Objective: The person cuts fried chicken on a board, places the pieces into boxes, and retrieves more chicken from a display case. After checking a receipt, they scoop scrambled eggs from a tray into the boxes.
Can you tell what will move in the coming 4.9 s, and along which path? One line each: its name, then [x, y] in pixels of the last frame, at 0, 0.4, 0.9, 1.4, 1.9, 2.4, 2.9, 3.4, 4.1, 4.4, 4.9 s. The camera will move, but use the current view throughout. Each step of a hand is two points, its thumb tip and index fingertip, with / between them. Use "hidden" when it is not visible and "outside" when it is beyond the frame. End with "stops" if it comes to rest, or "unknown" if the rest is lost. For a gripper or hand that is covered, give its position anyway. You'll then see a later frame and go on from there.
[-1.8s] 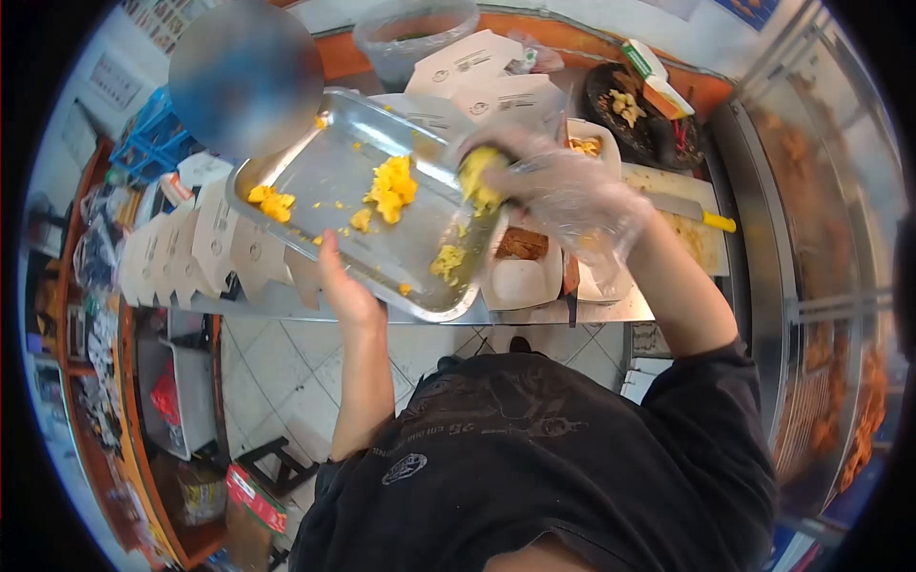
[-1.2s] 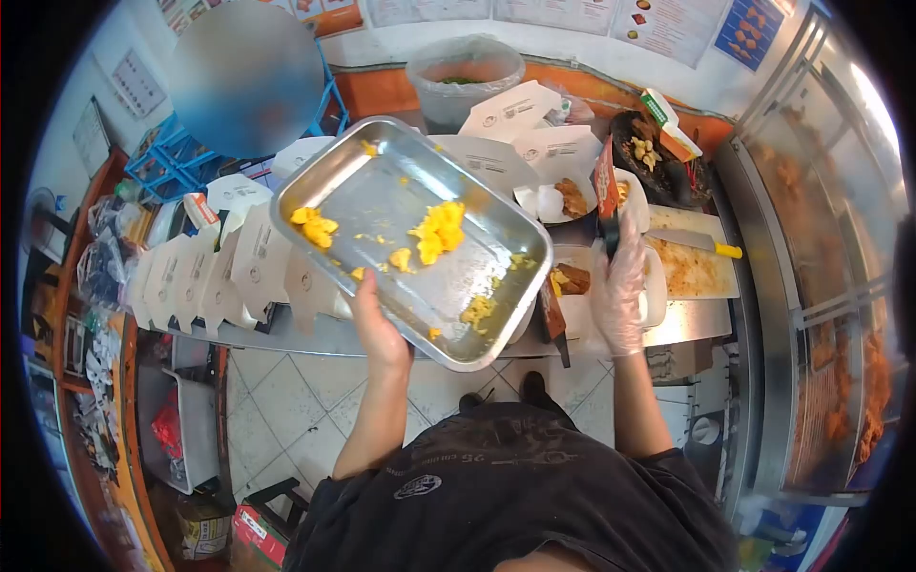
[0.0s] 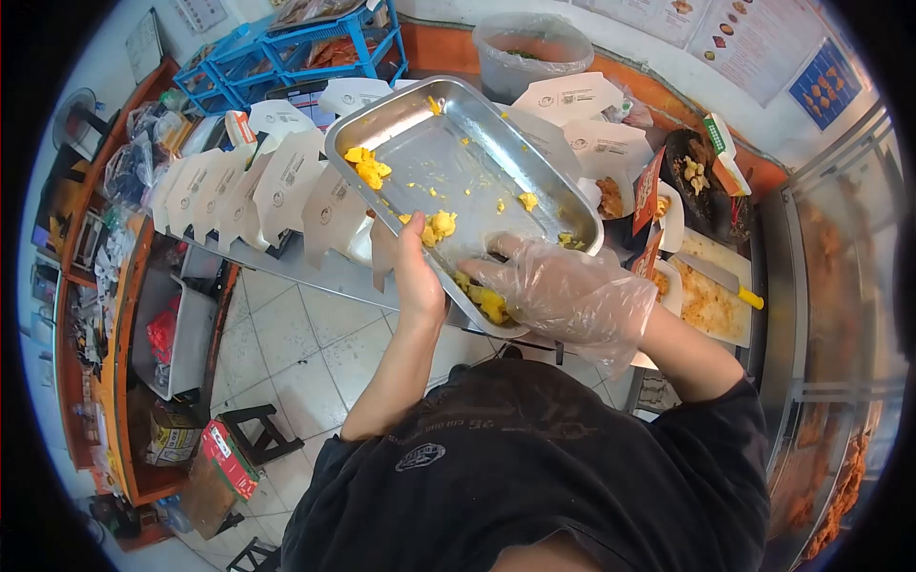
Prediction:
stainless steel tray: [464, 200] [462, 197] [473, 180] [388, 190] [367, 241] [284, 265] [276, 266] [266, 228] [291, 257] [284, 277] [269, 283]
small black scoop cup: [490, 272] [492, 294] [632, 120] [498, 198] [348, 304] [324, 316] [305, 337] [552, 127] [265, 212] [234, 300] [272, 240]
left hand: [409, 215]/[425, 199] [414, 216]/[419, 197] [407, 194]/[420, 183] [327, 231]/[346, 211] [309, 287]/[324, 259] [250, 305]/[263, 280] [242, 303]/[256, 281] [206, 271]/[230, 247] [240, 290]/[270, 265] [234, 311]/[265, 286] [230, 308]/[246, 284]
right hand: [517, 306]/[474, 266] [510, 316]/[488, 290] [632, 126]/[626, 109] [630, 152]/[660, 136] [380, 299]/[340, 274] [346, 340]/[329, 288] [307, 360]/[299, 332] [521, 149]/[538, 121] [291, 234]/[264, 188] [262, 314]/[223, 291] [294, 253]/[271, 224]

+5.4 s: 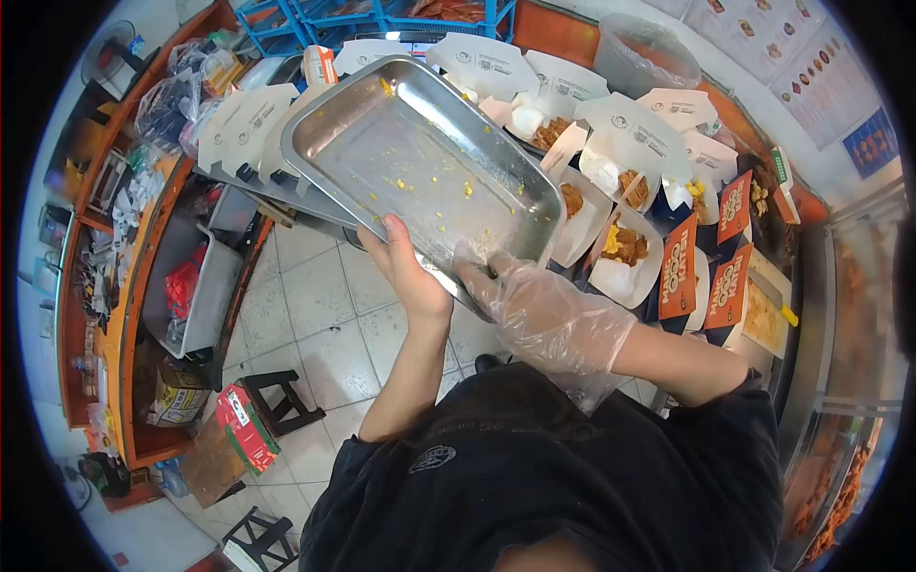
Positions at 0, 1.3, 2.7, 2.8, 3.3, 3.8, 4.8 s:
stainless steel tray: [425, 179] [309, 236] [394, 478] [398, 516] outside outside outside
small black scoop cup: [484, 279] [724, 165] [392, 545] outside [377, 499] outside outside
left hand: [384, 216]/[377, 192] [284, 291]/[290, 260] outside outside outside outside outside
right hand: [512, 302]/[478, 260] [723, 174]/[734, 157] [408, 555]/[385, 529] outside [386, 508]/[385, 504] outside outside

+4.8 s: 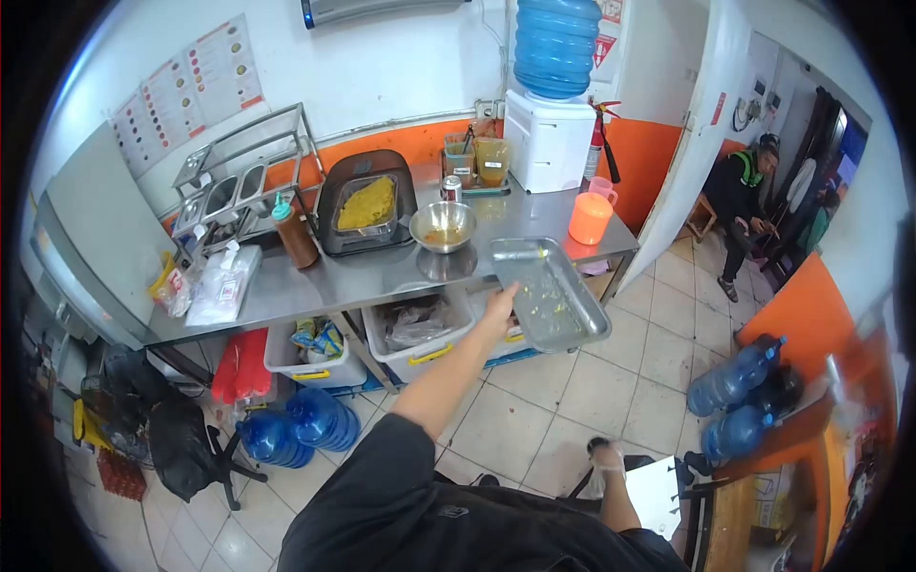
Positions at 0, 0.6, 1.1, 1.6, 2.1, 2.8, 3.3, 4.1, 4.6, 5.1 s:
stainless steel tray: [550, 293] [521, 218] [521, 218] [521, 218] [521, 218] [521, 218] [521, 218] [521, 218] hidden hidden
small black scoop cup: [600, 448] [496, 292] [370, 213] [379, 217] [372, 171] [381, 133] [368, 156] [382, 178] [302, 352] outside
black mesh food cover: [366, 200] [366, 200] [371, 191] [373, 189] [362, 167] [357, 141] [348, 153] [356, 155] [335, 235] hidden
mesh tray of scrambled eggs: [366, 206] [366, 206] [366, 206] [366, 206] [366, 206] [373, 213] [361, 255] [360, 294] [339, 460] outside
left hand: [518, 283]/[518, 287] [365, 222]/[357, 228] [325, 214]/[331, 219] [326, 206]/[321, 219] [317, 202]/[320, 208] [333, 204]/[328, 206] [315, 236]/[312, 239] [322, 274]/[329, 273] [343, 497]/[314, 498] outside
right hand: [592, 453]/[595, 452] [491, 291]/[499, 288] [370, 213]/[367, 213] [379, 217]/[378, 219] [373, 170]/[371, 169] [382, 131]/[375, 134] [369, 154]/[366, 156] [383, 174]/[380, 177] [300, 347]/[289, 350] outside

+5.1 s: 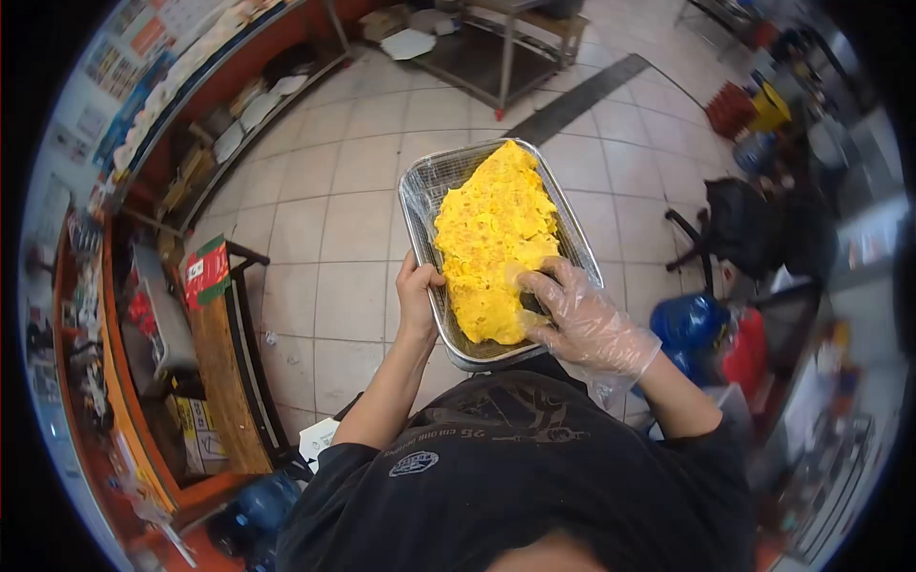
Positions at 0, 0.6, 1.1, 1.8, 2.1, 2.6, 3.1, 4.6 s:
small black scoop cup: [538, 296] [320, 54] [260, 22] [219, 19] [204, 26] [200, 28] [169, 50] [165, 51]
mesh tray of scrambled eggs: [498, 250] [318, 99] [262, 55] [217, 57] [198, 72] [182, 79] [177, 71] [171, 75]
left hand: [438, 278]/[444, 240] [278, 92]/[281, 89] [236, 51]/[238, 50] [202, 48]/[201, 49] [183, 63]/[183, 63] [170, 67]/[169, 69] [163, 66]/[163, 67] [156, 71]/[157, 71]
right hand: [534, 333]/[526, 281] [324, 55]/[321, 57] [259, 22]/[259, 25] [220, 15]/[219, 20] [206, 21]/[205, 26] [197, 32]/[199, 28] [173, 47]/[167, 51] [165, 51]/[164, 54]

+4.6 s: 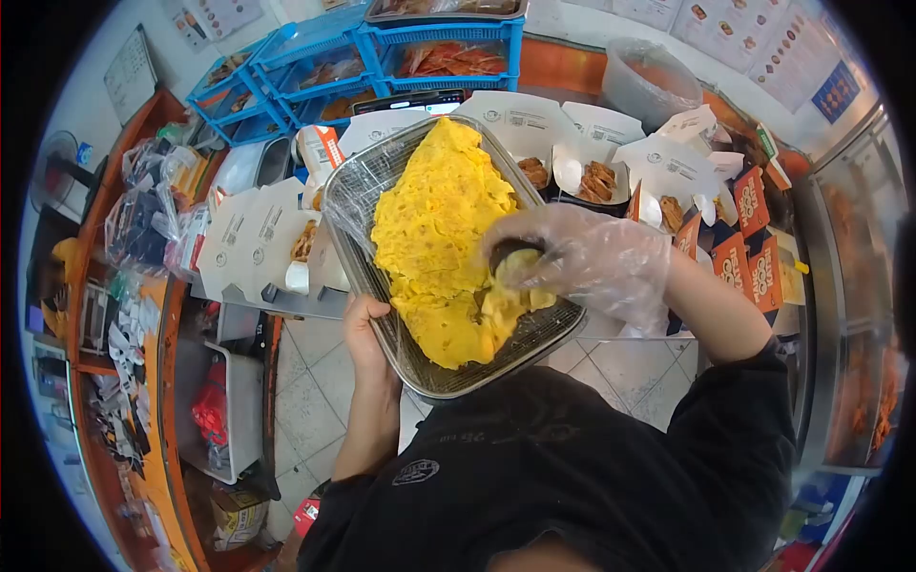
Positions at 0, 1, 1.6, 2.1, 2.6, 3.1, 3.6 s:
small black scoop cup: [517, 263] [551, 165] [477, 247] [424, 307] [469, 308] [415, 367] [499, 275]
mesh tray of scrambled eggs: [449, 255] [455, 239] [375, 235] [380, 258] [391, 271] [367, 310] [404, 337]
left hand: [383, 307]/[390, 266] [369, 286]/[388, 246] [304, 294]/[312, 263] [316, 309]/[330, 259] [322, 326]/[330, 279] [319, 372]/[313, 328] [358, 429]/[349, 373]
right hand: [520, 286]/[496, 262] [543, 190]/[537, 151] [577, 219]/[605, 185] [468, 318]/[419, 298] [477, 325]/[446, 312] [439, 398]/[413, 372] [507, 305]/[478, 298]

